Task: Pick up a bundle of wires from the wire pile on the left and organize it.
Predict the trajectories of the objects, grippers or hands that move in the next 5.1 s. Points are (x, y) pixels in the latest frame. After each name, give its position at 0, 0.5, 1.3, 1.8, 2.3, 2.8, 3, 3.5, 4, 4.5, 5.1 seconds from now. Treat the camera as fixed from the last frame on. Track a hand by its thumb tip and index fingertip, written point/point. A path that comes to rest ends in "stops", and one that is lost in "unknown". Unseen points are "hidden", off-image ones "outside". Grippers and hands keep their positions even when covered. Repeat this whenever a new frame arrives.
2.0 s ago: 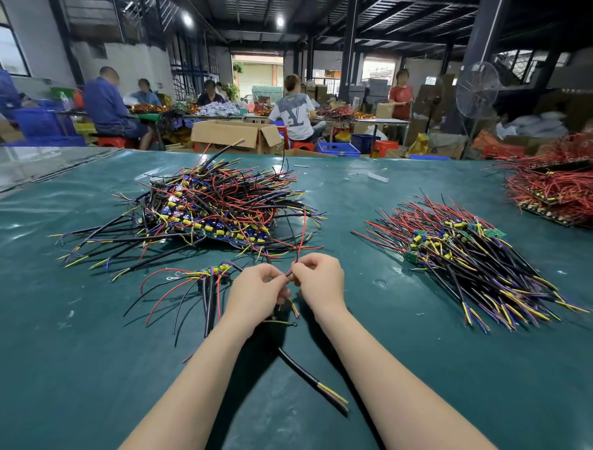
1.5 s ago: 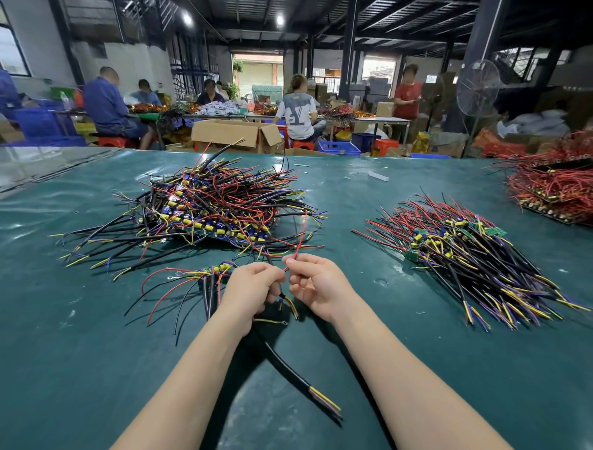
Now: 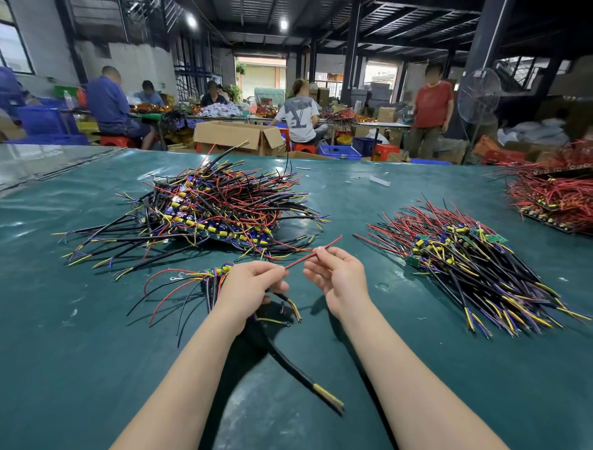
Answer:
small circuit board with red and black wires: (266, 288) (275, 294) (272, 290) (268, 290) (268, 282) (272, 281) (272, 280) (272, 288) (279, 296) (280, 301) (282, 304)
left hand: (284, 267)/(292, 274) (290, 272)/(298, 280) (286, 275)/(292, 277) (283, 282)/(288, 278) (281, 274)/(283, 270) (284, 273)/(287, 269) (282, 272)/(285, 269) (284, 273)/(288, 277) (292, 282)/(296, 287) (297, 289)/(297, 295) (296, 292)/(296, 297)
right hand: (315, 249)/(317, 252) (327, 248)/(333, 249) (346, 246)/(345, 248) (350, 246)/(355, 244) (292, 255)/(296, 259) (281, 264)/(282, 267) (285, 259)/(284, 262) (282, 267)/(284, 266) (302, 258)/(310, 256) (329, 251)/(336, 248) (350, 250)/(353, 252)

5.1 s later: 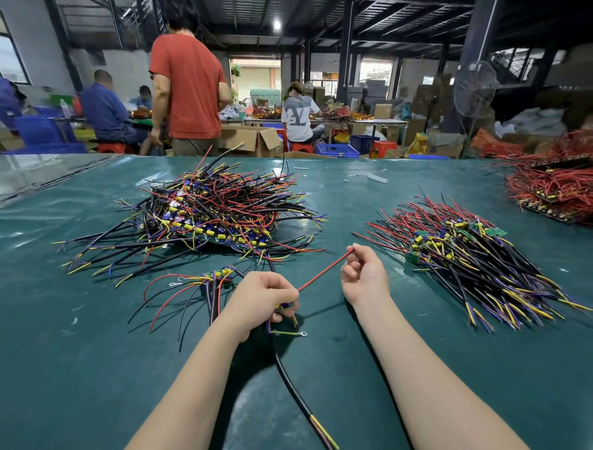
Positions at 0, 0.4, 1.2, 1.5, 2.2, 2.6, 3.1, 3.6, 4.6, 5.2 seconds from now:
small circuit board with red and black wires: (283, 305) (272, 292) (288, 308) (284, 324) (268, 266) (264, 255) (257, 257) (252, 246) (261, 241) (253, 260)
left hand: (296, 293)/(296, 298) (286, 276)/(287, 280) (305, 297)/(304, 303) (300, 311)/(297, 311) (267, 255)/(261, 251) (267, 256)/(259, 254) (251, 246)/(247, 252) (249, 242)/(241, 242) (256, 236)/(248, 237) (259, 249)/(240, 246)
right hand: (349, 248)/(352, 250) (336, 237)/(325, 249) (343, 243)/(345, 247) (355, 238)/(343, 248) (281, 287)/(277, 276) (285, 273)/(284, 275) (274, 282)/(274, 276) (289, 273)/(269, 265) (280, 251)/(285, 263) (261, 272)/(271, 277)

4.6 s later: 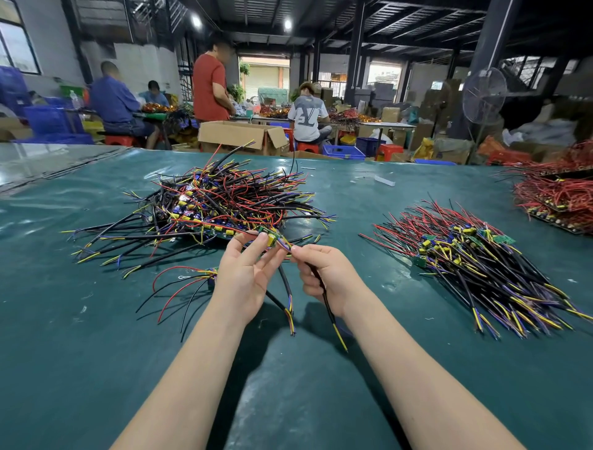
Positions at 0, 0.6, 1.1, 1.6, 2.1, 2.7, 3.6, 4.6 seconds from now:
small circuit board with red and black wires: (271, 238) (262, 257) (254, 252) (271, 240) (265, 235) (268, 235) (296, 258) (303, 253)
left hand: (265, 233)/(258, 234) (267, 247)/(249, 243) (263, 245)/(250, 241) (277, 249)/(283, 247) (272, 244)/(284, 242) (279, 252)/(277, 269) (293, 266)/(298, 277) (294, 277)/(298, 279)
right hand: (288, 250)/(294, 261) (269, 269)/(279, 275) (269, 276)/(266, 281) (277, 267)/(276, 270) (278, 266)/(271, 271) (270, 277)/(266, 278) (293, 256)/(293, 251) (295, 262)/(298, 255)

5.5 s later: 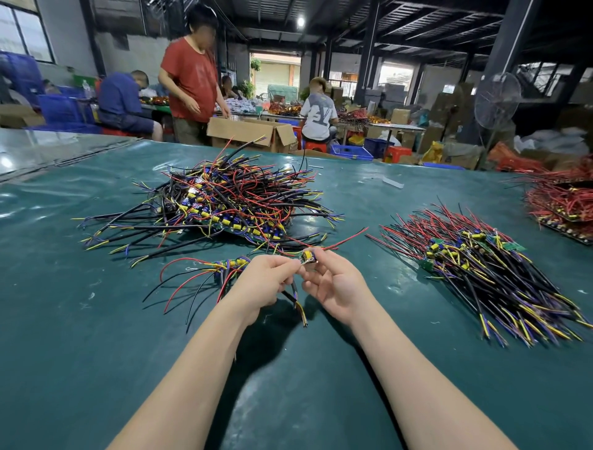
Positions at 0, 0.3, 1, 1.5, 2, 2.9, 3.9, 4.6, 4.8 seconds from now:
small circuit board with red and black wires: (308, 256) (313, 253) (319, 245) (308, 246) (314, 242) (307, 243) (314, 242) (336, 245) (346, 243)
left hand: (299, 259)/(306, 274) (299, 259)/(307, 275) (311, 270)/(318, 277) (304, 264)/(311, 278) (310, 272)/(317, 282) (301, 257)/(311, 275) (311, 269)/(318, 278) (323, 277)/(327, 292) (322, 280)/(323, 297)
right hand: (308, 248)/(306, 253) (300, 255)/(305, 258) (310, 248)/(312, 248) (296, 255)/(294, 265) (306, 252)/(301, 263) (303, 254)/(290, 257) (305, 252)/(304, 261) (327, 252)/(325, 255) (335, 248)/(334, 253)

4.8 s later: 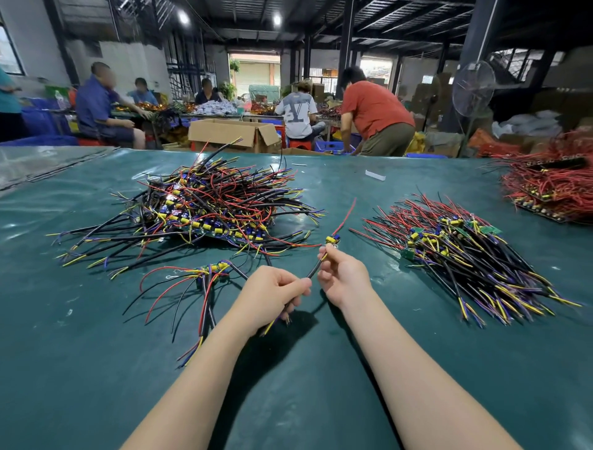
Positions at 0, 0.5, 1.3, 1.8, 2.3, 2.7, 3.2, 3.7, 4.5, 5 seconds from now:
small circuit board with red and black wires: (332, 240) (363, 239) (366, 243) (378, 237) (365, 238) (367, 238) (364, 230) (348, 234) (361, 233) (378, 231)
left hand: (310, 278)/(312, 295) (318, 288)/(320, 307) (344, 282)/(350, 301) (306, 293)/(301, 314) (328, 279)/(312, 305) (306, 288)/(291, 310) (302, 297)/(304, 320) (315, 308)/(316, 316) (316, 313)/(319, 321) (315, 296)/(323, 306)
right hand: (322, 246)/(321, 250) (352, 243)/(351, 247) (354, 247)/(354, 248) (369, 243)/(364, 246) (357, 240)/(356, 242) (360, 241)/(357, 244) (354, 235)/(350, 240) (341, 239)/(337, 244) (354, 238)/(348, 242) (369, 235)/(363, 238)

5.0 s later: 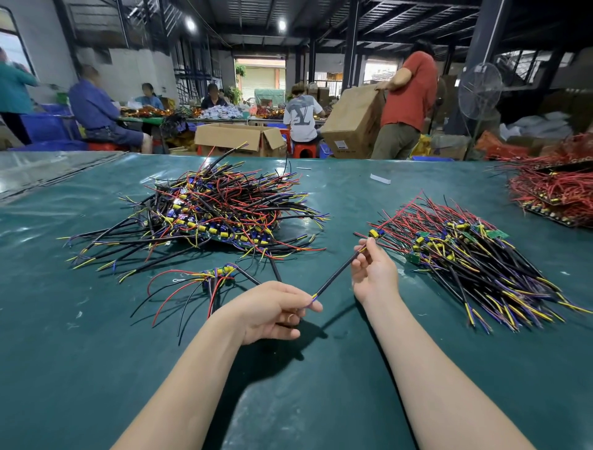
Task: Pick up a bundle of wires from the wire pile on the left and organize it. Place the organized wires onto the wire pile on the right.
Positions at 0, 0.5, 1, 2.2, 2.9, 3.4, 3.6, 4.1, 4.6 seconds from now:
small circuit board with red and black wires: (375, 233) (365, 239) (336, 234) (264, 262) (258, 284) (372, 226) (396, 250) stops
strip of circuit boards with wires: (216, 272) (216, 272) (216, 272) (216, 272) (216, 272) (218, 279) (221, 280) (228, 271) (265, 265)
left hand: (314, 299)/(322, 309) (318, 317)/(324, 328) (305, 266)/(309, 289) (266, 250)/(267, 257) (178, 241)/(183, 247) (216, 268)/(215, 263) (230, 271)/(226, 268) (247, 273)/(243, 266) (270, 267)/(272, 249)
right hand: (367, 237)/(362, 240) (358, 244)/(353, 247) (331, 238)/(327, 243) (273, 268)/(276, 282) (287, 290)/(287, 294) (398, 242)/(394, 241) (421, 262)/(419, 259) (360, 255)/(352, 252) (282, 273)/(288, 267)

